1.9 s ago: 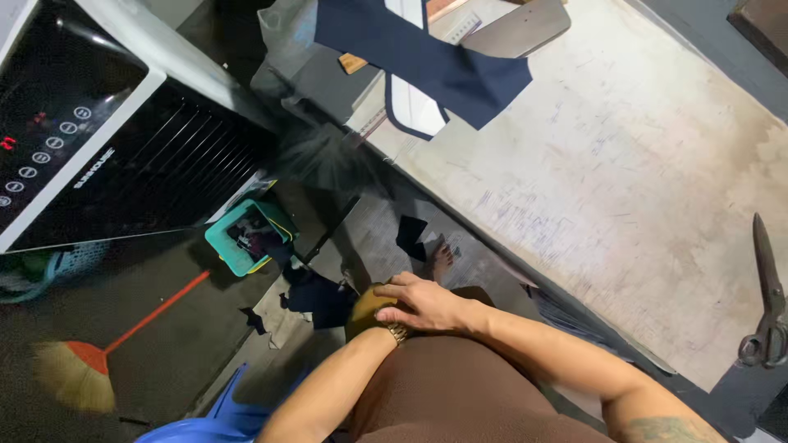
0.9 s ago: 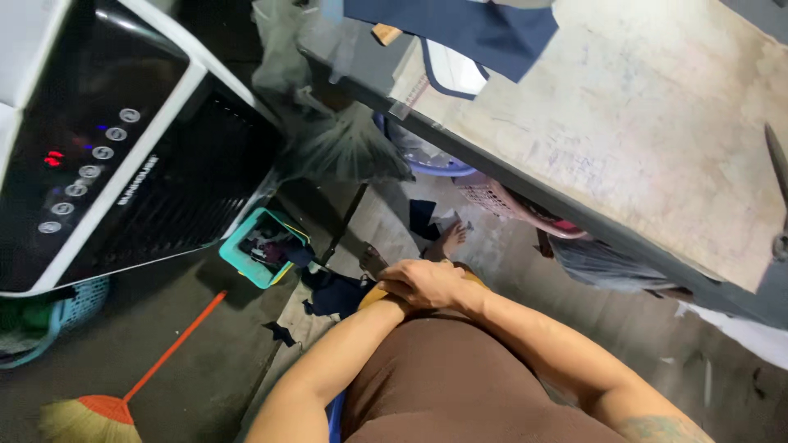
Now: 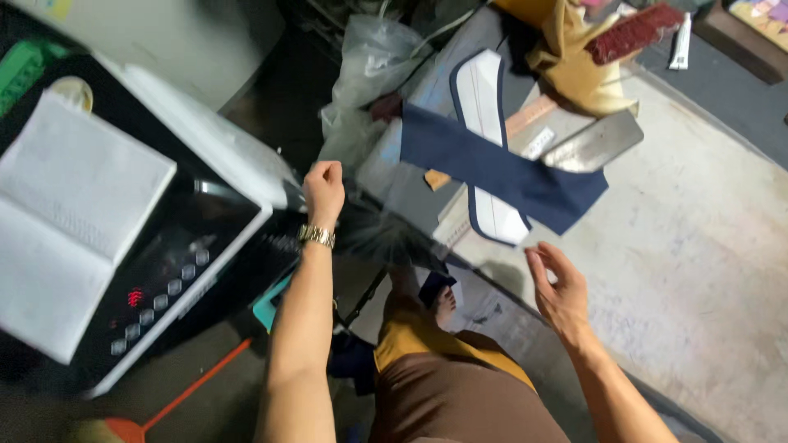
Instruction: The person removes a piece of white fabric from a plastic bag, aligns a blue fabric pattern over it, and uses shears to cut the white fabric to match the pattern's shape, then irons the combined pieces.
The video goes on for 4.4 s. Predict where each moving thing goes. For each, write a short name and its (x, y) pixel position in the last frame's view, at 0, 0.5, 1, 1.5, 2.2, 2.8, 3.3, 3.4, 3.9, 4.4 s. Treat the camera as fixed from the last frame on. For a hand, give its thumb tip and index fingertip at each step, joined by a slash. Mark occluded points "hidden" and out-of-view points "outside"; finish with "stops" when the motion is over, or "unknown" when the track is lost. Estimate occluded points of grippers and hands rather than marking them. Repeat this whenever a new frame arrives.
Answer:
translucent plastic bag of fabric scraps: (350, 138) (349, 149) (299, 62) (683, 151) outside outside (756, 273) (768, 273) (723, 256) (759, 263)
left hand: (336, 167)/(340, 169) (353, 140)/(361, 141) (290, 27)/(302, 16) outside outside outside (762, 369)/(704, 334) (778, 344)/(713, 323) (702, 244)/(682, 242) (779, 233)/outside
right hand: (528, 258)/(532, 247) (546, 245)/(567, 234) (551, 237)/(567, 228) outside outside outside outside outside (770, 285)/(781, 279) (781, 291)/outside

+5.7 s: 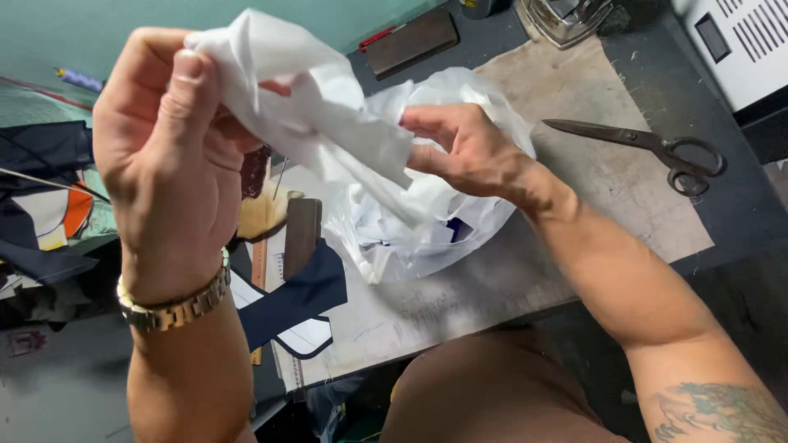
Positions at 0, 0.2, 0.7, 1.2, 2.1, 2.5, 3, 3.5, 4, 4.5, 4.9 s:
translucent plastic bag of fabric scraps: (431, 191) (431, 191) (431, 191) (416, 177) (388, 147) stops
white fabric piece: (308, 105) (301, 84) (453, 293) (500, 279) (500, 279) (502, 265) (486, 231) (495, 235) (502, 233) (414, 153) (487, 239)
left hand: (194, 64)/(217, 66) (16, 54)/(45, 47) (314, 317)/(325, 315) (390, 245)/(383, 230) (386, 260)/(386, 268) (440, 270)/(426, 268) (386, 280)/(371, 273) (394, 323)/(390, 295) (472, 247)/(482, 216) (422, 111)/(402, 139) (360, 232)/(355, 236)
right hand: (394, 154)/(392, 140) (368, 202)/(355, 176) (483, 285)/(487, 293) (458, 187)/(470, 174) (585, 172)/(592, 153) (638, 151)/(644, 141) (577, 190)/(603, 159) (611, 229)/(629, 199) (584, 210)/(580, 181) (471, 244)/(469, 223) (598, 179)/(593, 172)

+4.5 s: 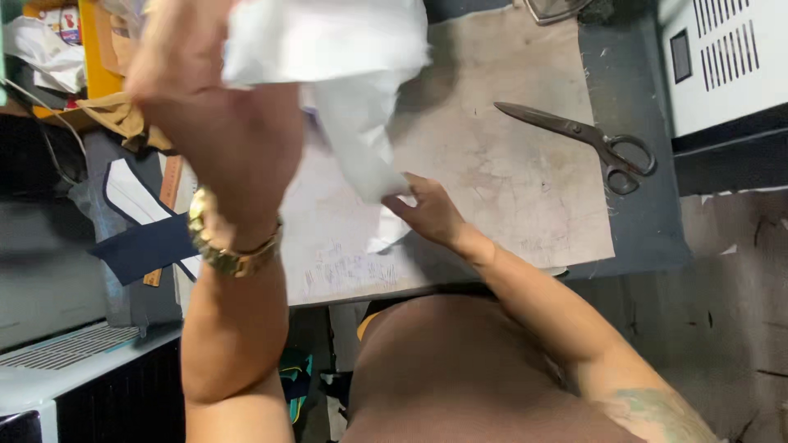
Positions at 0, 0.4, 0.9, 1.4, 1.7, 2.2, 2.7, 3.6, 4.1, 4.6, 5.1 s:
white fabric piece: (351, 92) (419, 206) (432, 171) (430, 178) (424, 219) (429, 221) (416, 217) stops
navy blue fabric pattern piece: (145, 246) (145, 246) (145, 246) (145, 246) (145, 246) (145, 246) (170, 239) (385, 262) (409, 229) (404, 226) (401, 227)
left hand: (291, 16)/(275, 52) (278, 168)/(273, 171) (332, 215)/(320, 225) (319, 223)/(311, 219) (311, 256)/(311, 249) (333, 233)/(316, 216) (226, 212)/(218, 218) (312, 297)/(304, 291) (324, 243)/(313, 237) (309, 236)/(303, 236) (308, 233)/(305, 237)
right hand: (390, 206)/(394, 184) (532, 169)/(530, 161) (504, 185)/(524, 171) (509, 185)/(531, 168) (511, 228)/(533, 210) (495, 200)/(514, 182) (418, 227)/(423, 216) (446, 228)/(456, 222) (496, 192)/(501, 176) (506, 189)/(517, 169) (510, 185)/(524, 163)

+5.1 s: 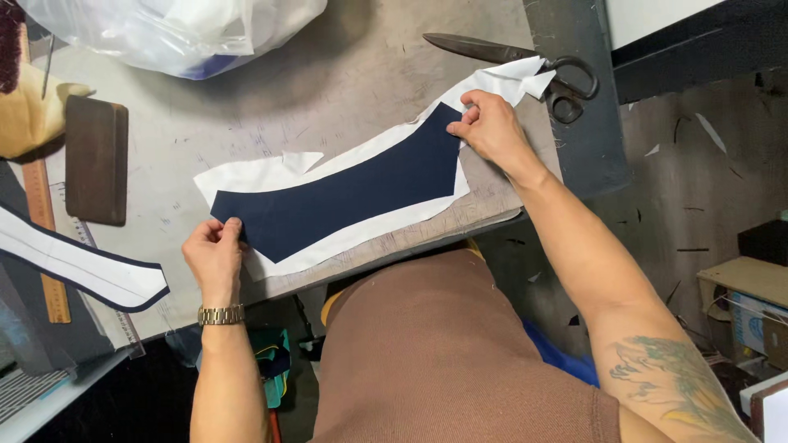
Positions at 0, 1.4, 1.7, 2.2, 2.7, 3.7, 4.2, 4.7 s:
navy blue fabric pattern piece: (342, 197) (345, 194) (354, 192) stops
left hand: (236, 223)/(234, 228) (299, 229)/(301, 215) (324, 223)/(327, 208) (368, 204)/(372, 193) (420, 176)/(423, 162) (307, 226)/(308, 216) (298, 229)/(299, 219) (271, 226)/(271, 216)
right hand: (452, 129)/(462, 101) (477, 89)/(478, 75) (452, 111)/(455, 89) (495, 103)/(494, 96) (484, 106)/(478, 93) (436, 119)/(446, 93) (438, 132)/(452, 107) (446, 128)/(458, 104)

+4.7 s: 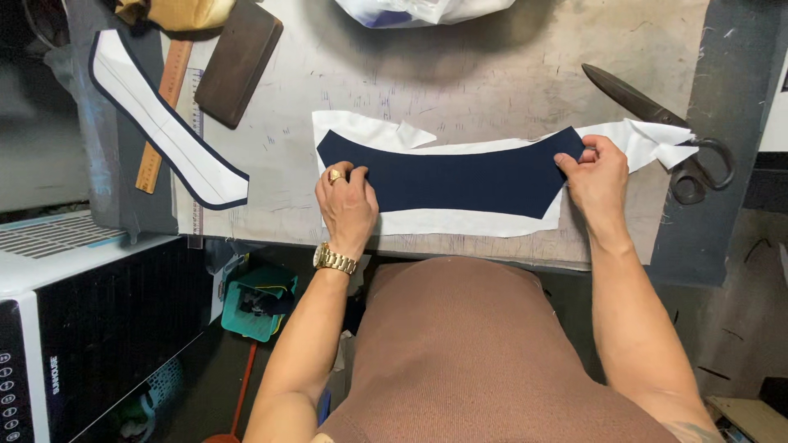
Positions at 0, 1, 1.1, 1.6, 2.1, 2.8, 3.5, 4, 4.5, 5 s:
white fabric piece: (449, 175) (457, 172) (456, 174) (462, 175) stops
large metal tailor's shears: (662, 118) (662, 118) (662, 118) (662, 118) (662, 118) (662, 118) (662, 118) (668, 118) (693, 159) (612, 299)
left hand: (363, 182)/(367, 174) (371, 198)/(380, 189) (385, 197)/(396, 189) (417, 207)/(430, 200) (540, 212)/(541, 197) (554, 201)/(542, 202) (521, 192)/(521, 186) (420, 192)/(426, 180) (522, 202)/(536, 193) (523, 210)/(539, 206)
right hand: (560, 159)/(583, 142) (598, 148)/(605, 131) (599, 146)/(607, 129) (572, 140)/(593, 123) (592, 159)/(596, 141) (575, 189)/(577, 169) (568, 183)/(566, 170) (706, 171)/(706, 155) (705, 223)/(718, 205) (614, 339)/(607, 344)

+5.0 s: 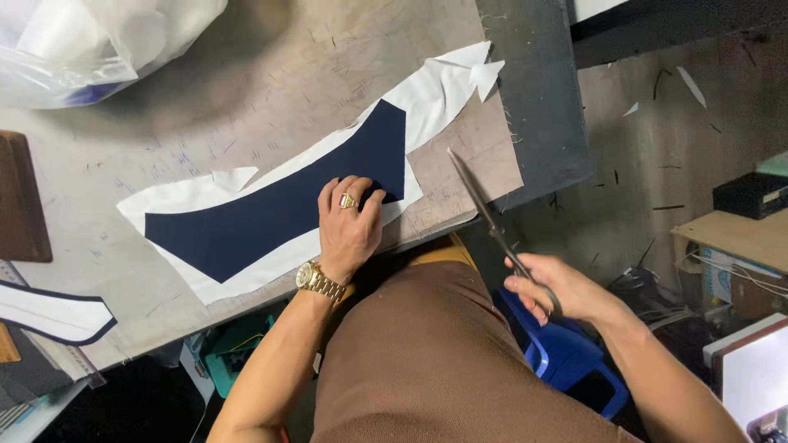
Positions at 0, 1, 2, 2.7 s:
large metal tailor's shears: (499, 236) (423, 279) (412, 218) (449, 208)
left hand: (373, 199)/(381, 191) (375, 210)/(389, 207) (385, 211)/(389, 206) (385, 209)/(387, 205)
right hand: (507, 279)/(507, 284) (414, 322)/(411, 319) (394, 250)/(395, 256) (441, 228)/(445, 242)

